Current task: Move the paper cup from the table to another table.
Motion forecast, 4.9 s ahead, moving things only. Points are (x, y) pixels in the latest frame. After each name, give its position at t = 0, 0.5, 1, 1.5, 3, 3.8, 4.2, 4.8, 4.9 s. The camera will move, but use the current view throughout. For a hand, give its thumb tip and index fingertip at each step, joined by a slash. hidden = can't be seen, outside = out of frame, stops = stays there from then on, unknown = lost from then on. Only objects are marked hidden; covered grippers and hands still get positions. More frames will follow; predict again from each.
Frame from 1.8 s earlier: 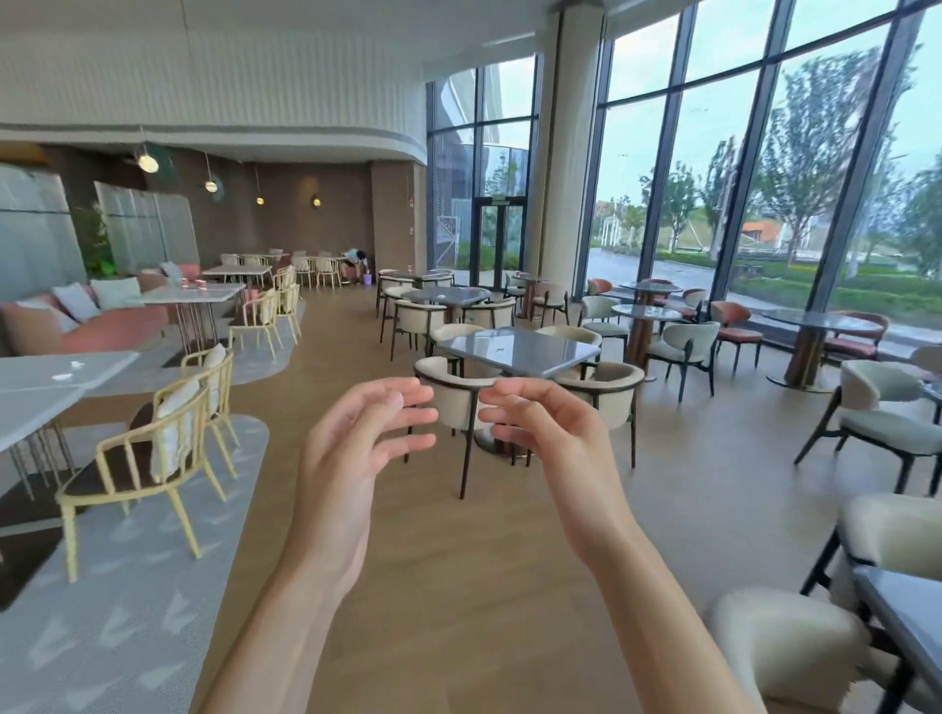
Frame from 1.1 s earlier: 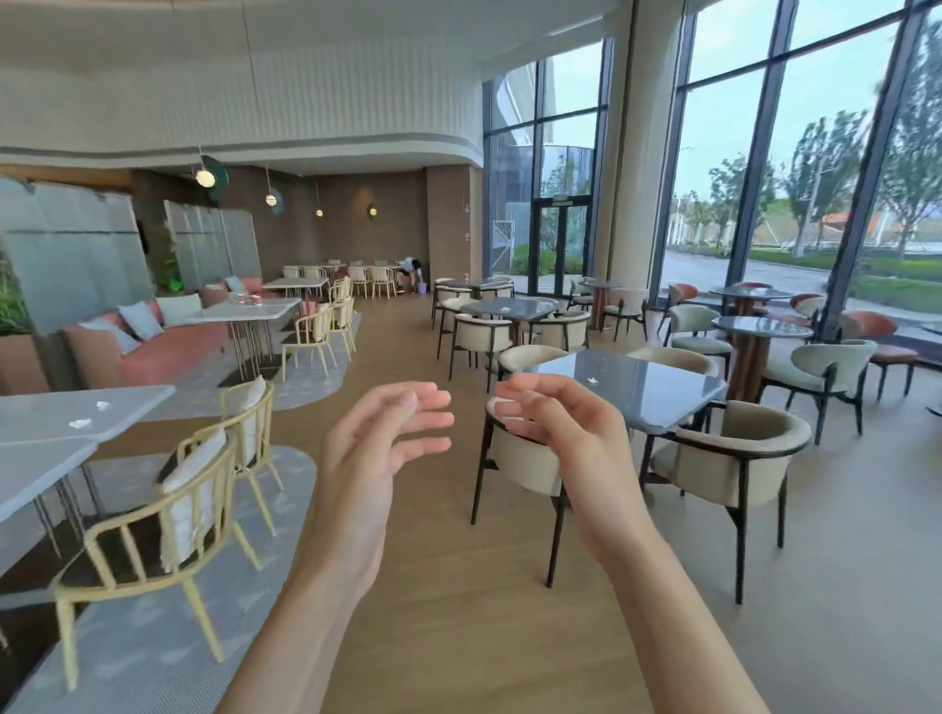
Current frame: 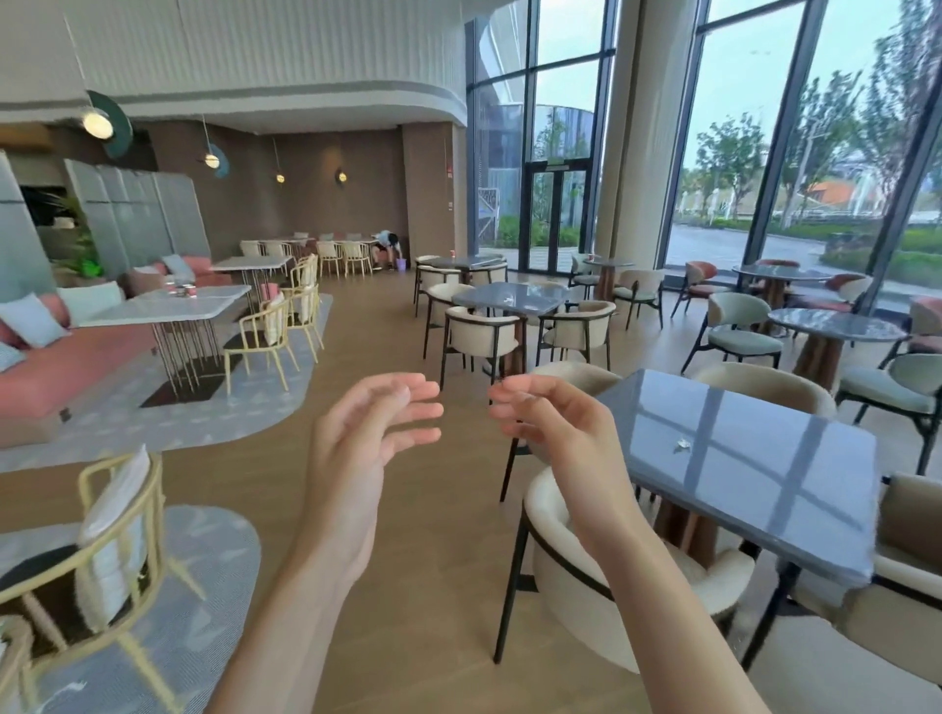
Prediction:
left hand: (395, 395)/(422, 390) (396, 305)/(408, 302) (381, 290)/(388, 288) (387, 258)/(392, 257) (379, 242)/(382, 241) (383, 236)/(385, 234) (387, 233)/(390, 231) (379, 232)/(381, 231) (376, 233)/(378, 232)
right hand: (517, 399)/(502, 389) (454, 310)/(445, 304) (423, 293)/(418, 291) (418, 264)/(415, 263) (399, 244)/(397, 243) (397, 238)/(396, 237) (401, 234)/(400, 234) (391, 234)/(390, 234) (388, 235)/(387, 235)

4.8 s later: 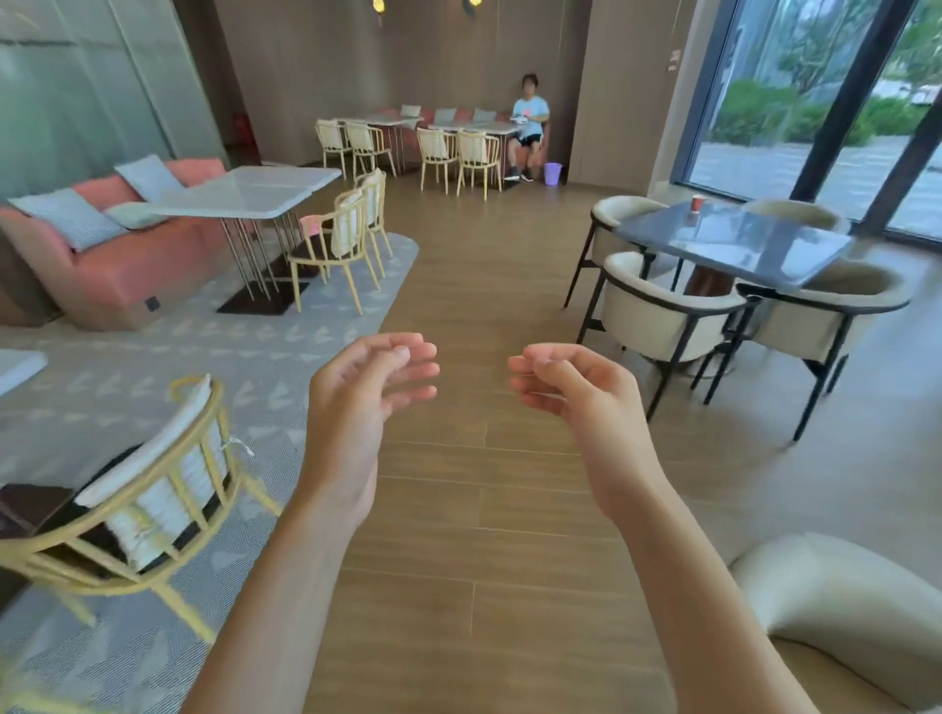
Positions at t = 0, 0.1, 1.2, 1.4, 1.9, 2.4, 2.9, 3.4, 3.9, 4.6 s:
left hand: (399, 358)/(422, 349) (392, 327)/(411, 319) (438, 149)/(445, 145) (440, 151)/(447, 147) (460, 140)/(465, 137) (477, 145)/(481, 143) (494, 134)/(498, 133) (526, 123)/(529, 122) (571, 122)/(574, 121) (638, 127)/(640, 127)
right hand: (541, 367)/(524, 360) (511, 333)/(497, 329) (491, 155)/(486, 153) (491, 155)/(486, 154) (502, 146)/(499, 146) (504, 151)/(501, 150) (517, 143)/(514, 141) (545, 133)/(543, 132) (590, 131)/(590, 131) (646, 142)/(648, 141)

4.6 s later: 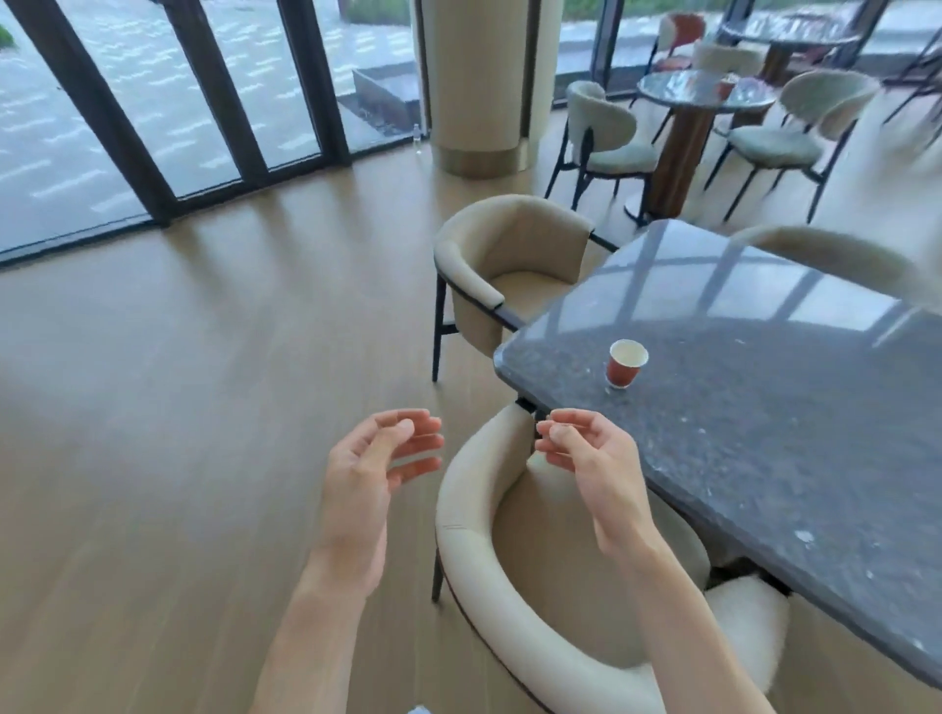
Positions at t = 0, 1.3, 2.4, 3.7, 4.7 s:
left hand: (403, 430)/(428, 425) (621, 344)/(633, 342) (591, 301)/(621, 297) unknown
right hand: (556, 432)/(551, 420) (612, 377)/(652, 364) (595, 333)/(652, 333) unknown

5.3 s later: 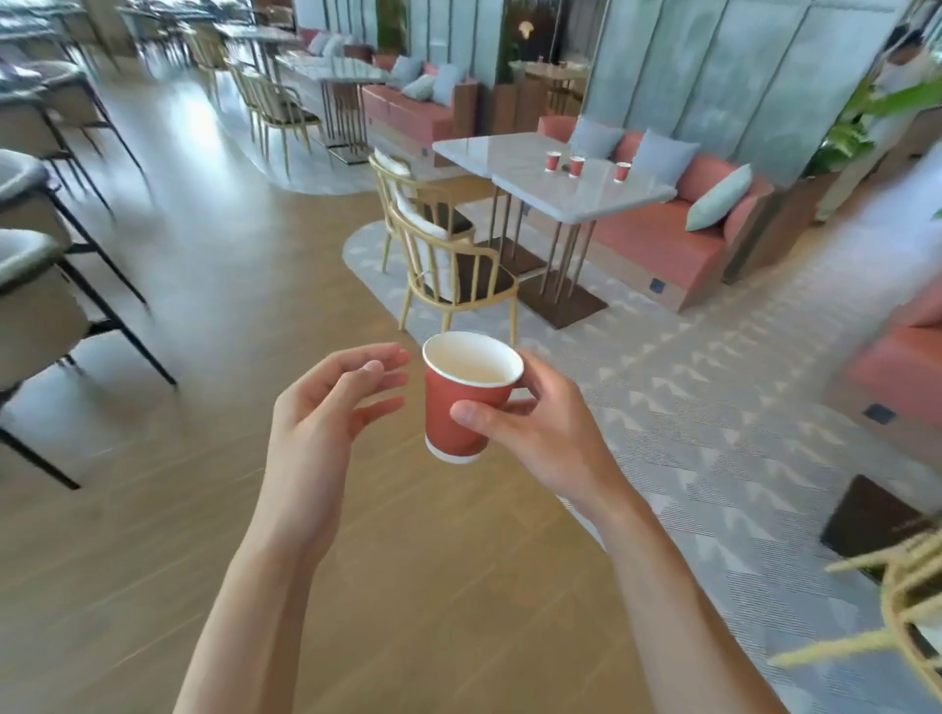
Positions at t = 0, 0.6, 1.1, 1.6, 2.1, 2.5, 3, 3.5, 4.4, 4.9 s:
red paper cup: (467, 395) (240, 192) (195, 118) (126, 74) (121, 64) (115, 31) (117, 16) (139, 18) outside outside
left hand: (367, 374)/(400, 365) (154, 190)/(175, 184) (116, 119)/(130, 115) (49, 71)/(62, 68) (64, 57)/(73, 54) (73, 28)/(83, 27) (86, 11)/(93, 9) (120, 15)/(127, 15) outside outside
right hand: (452, 407)/(470, 361) (228, 194)/(242, 180) (185, 117)/(196, 110) (117, 74)/(131, 70) (113, 63)/(124, 61) (108, 30)/(118, 28) (111, 17)/(120, 13) (132, 14)/(143, 17) outside outside

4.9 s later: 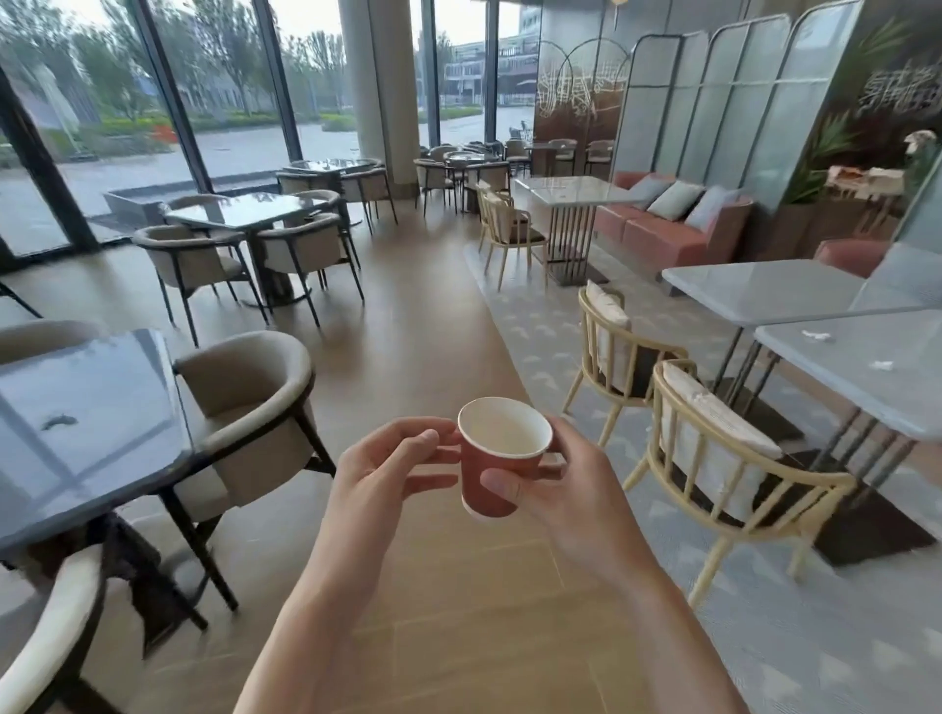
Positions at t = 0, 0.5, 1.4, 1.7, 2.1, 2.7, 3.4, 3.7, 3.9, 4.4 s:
red paper cup: (500, 455) (434, 270) (431, 177) (428, 166) (426, 160) (423, 147) (421, 141) (419, 135) (420, 139) (426, 132)
left hand: (427, 439)/(461, 438) (396, 261)/(412, 257) (414, 172)/(423, 170) (412, 161)/(419, 159) (413, 158)/(419, 156) (414, 144)/(418, 143) (408, 141)/(411, 138) (406, 132)/(408, 132) (408, 139)/(411, 138) (413, 132)/(416, 130)
right hand: (477, 478)/(504, 419) (424, 276)/(435, 257) (425, 176)/(433, 174) (424, 166)/(429, 163) (422, 162)/(427, 158) (420, 148)/(424, 144) (419, 141)/(423, 140) (417, 136)/(421, 134) (418, 139)/(423, 138) (425, 132)/(428, 131)

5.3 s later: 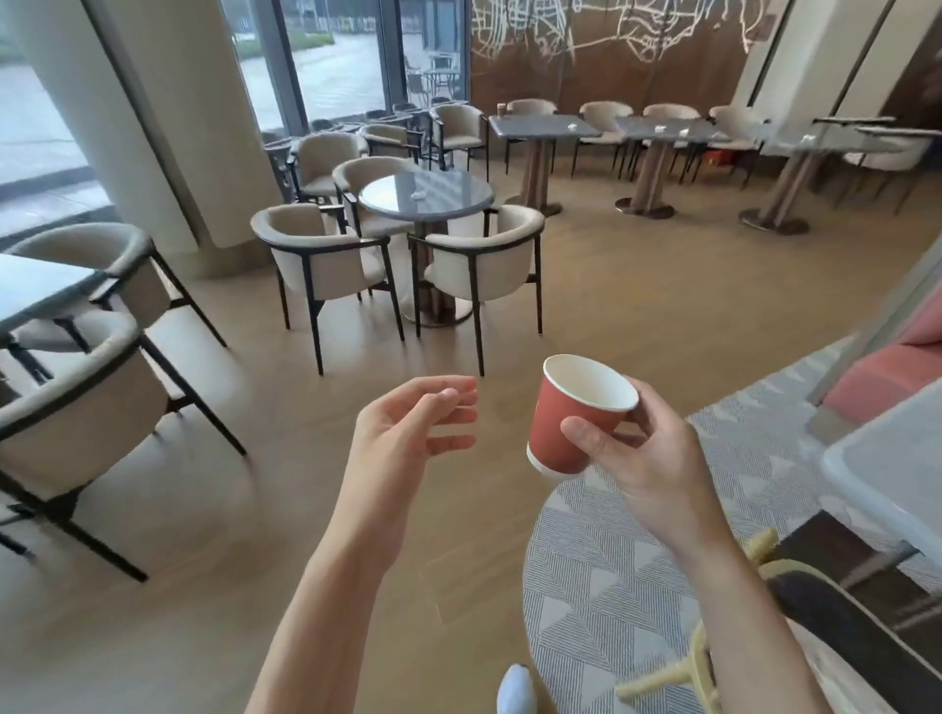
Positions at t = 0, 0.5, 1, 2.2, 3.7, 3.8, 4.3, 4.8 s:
red paper cup: (577, 415) (589, 154) (628, 94) (623, 87) (526, 65) (520, 63) (496, 68) (478, 70)
left hand: (444, 400)/(477, 392) (529, 137)/(548, 131) (592, 85)/(605, 81) (606, 81)/(612, 78) (516, 63)/(520, 62) (511, 60)/(514, 59) (490, 63)/(493, 61) (471, 65)/(474, 63)
right hand: (567, 426)/(584, 380) (584, 152)/(593, 138) (620, 93)/(635, 84) (621, 87)/(625, 80) (527, 65)/(525, 62) (521, 63)/(520, 60) (495, 69)/(496, 65) (476, 72)/(479, 67)

